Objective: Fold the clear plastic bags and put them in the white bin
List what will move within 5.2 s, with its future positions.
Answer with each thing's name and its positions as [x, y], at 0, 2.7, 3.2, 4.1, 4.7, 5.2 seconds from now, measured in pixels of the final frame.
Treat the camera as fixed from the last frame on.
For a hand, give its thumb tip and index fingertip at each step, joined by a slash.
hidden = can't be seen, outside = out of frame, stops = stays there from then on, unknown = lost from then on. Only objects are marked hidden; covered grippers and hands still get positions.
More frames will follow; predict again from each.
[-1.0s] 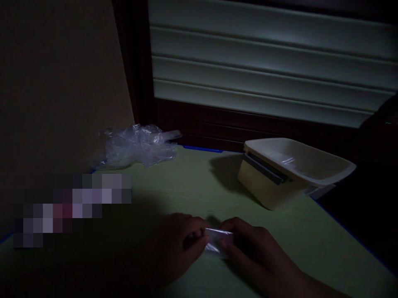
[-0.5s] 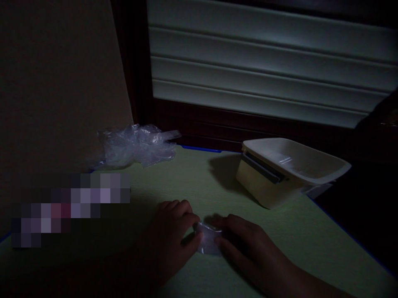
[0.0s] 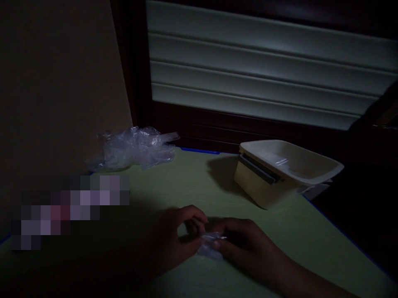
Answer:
small folded clear plastic glove: [211, 245] [282, 167] [293, 169] stops
clear plastic glove: hidden hidden hidden hidden [158, 130] [165, 124]
right hand: [211, 244]/[207, 244] [278, 161]/[277, 158] [209, 174]/[209, 175] unknown

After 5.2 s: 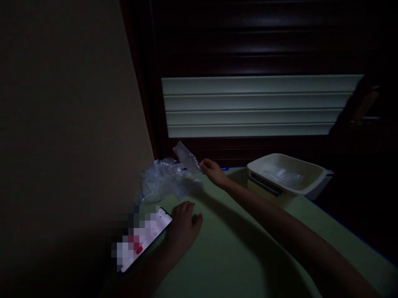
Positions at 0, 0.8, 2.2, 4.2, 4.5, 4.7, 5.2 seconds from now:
clear plastic glove: [187, 158] [205, 217] [218, 224] [245, 229] [241, 237] [235, 236] [240, 237]
left hand: [198, 215]/[197, 207] [208, 212]/[207, 215] unknown
right hand: [197, 167]/[196, 162] [225, 223]/[223, 226] [225, 215]/[222, 196] unknown

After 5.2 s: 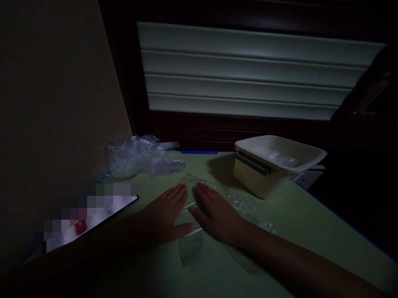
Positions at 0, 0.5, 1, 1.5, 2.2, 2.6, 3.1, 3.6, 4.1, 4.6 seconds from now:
clear plastic glove: [215, 223] [215, 223] [207, 223] [209, 223] [213, 220] [213, 221] [213, 219] [212, 223] [208, 222] [205, 223]
left hand: [193, 228]/[190, 195] [192, 231]/[188, 194] [185, 209]/[188, 193] [183, 214]/[182, 190] [190, 218]/[194, 199] [191, 219]/[195, 200] [190, 222]/[194, 200] [191, 224]/[191, 196] [189, 218]/[192, 196] [190, 229]/[194, 199]
right hand: [192, 209]/[192, 187] [234, 216]/[232, 195] [199, 219]/[202, 191] [221, 248]/[212, 220] [223, 178]/[224, 182] [228, 179]/[227, 176] [233, 184]/[226, 181] [205, 204]/[208, 186] [207, 203]/[201, 198] [209, 225]/[204, 199]

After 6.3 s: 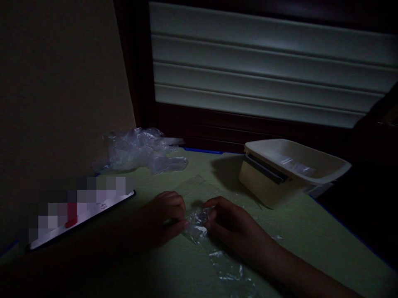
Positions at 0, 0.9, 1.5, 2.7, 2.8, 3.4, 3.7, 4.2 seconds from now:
clear plastic glove: [205, 228] [206, 229] [207, 231] [206, 235] [206, 236] [207, 234] [208, 238] [208, 241]
left hand: [186, 220]/[179, 231] [192, 252]/[188, 246] [191, 251]/[191, 235] [198, 273]/[198, 245] unknown
right hand: [205, 223]/[202, 213] [212, 218]/[208, 225] [207, 237]/[195, 220] [216, 268]/[210, 275] [215, 265]/[210, 273] [211, 284]/[207, 268] [217, 250]/[210, 254] [217, 251]/[212, 253]

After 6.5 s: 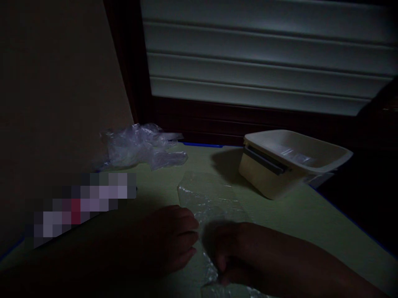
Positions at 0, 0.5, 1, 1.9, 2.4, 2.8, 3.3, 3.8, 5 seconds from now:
left hand: [196, 247]/[192, 248] [199, 252]/[190, 249] [197, 242]/[189, 246] [198, 248]/[192, 251] [200, 248]/[193, 251] [193, 238]/[195, 237] [194, 238]/[194, 246] [193, 227]/[197, 227] [189, 228]/[197, 227]
right hand: [226, 286]/[222, 283] [220, 262]/[217, 265] [214, 254]/[211, 252] [214, 249]/[209, 255] [215, 234]/[214, 244] [217, 231]/[215, 223] [220, 224]/[211, 201] [221, 211]/[209, 206] [218, 212]/[212, 210]

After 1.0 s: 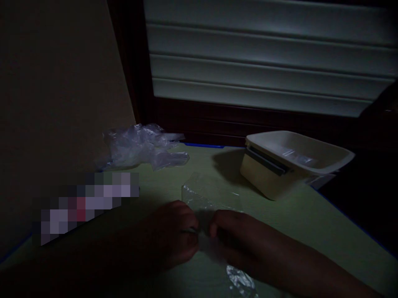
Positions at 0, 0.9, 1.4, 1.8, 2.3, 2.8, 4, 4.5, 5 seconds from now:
left hand: [198, 242]/[191, 246] [200, 247]/[194, 250] [202, 247]/[195, 250] [195, 237]/[197, 237] [195, 238]/[196, 246] [195, 227]/[198, 227] [191, 228]/[199, 227] [196, 237]/[196, 243] [193, 240]/[191, 245]
right hand: [216, 254]/[213, 252] [216, 248]/[211, 255] [217, 234]/[216, 244] [218, 231]/[216, 223] [222, 224]/[213, 201] [223, 212]/[211, 206] [220, 212]/[213, 210] [223, 256]/[215, 253] [220, 263]/[216, 272]

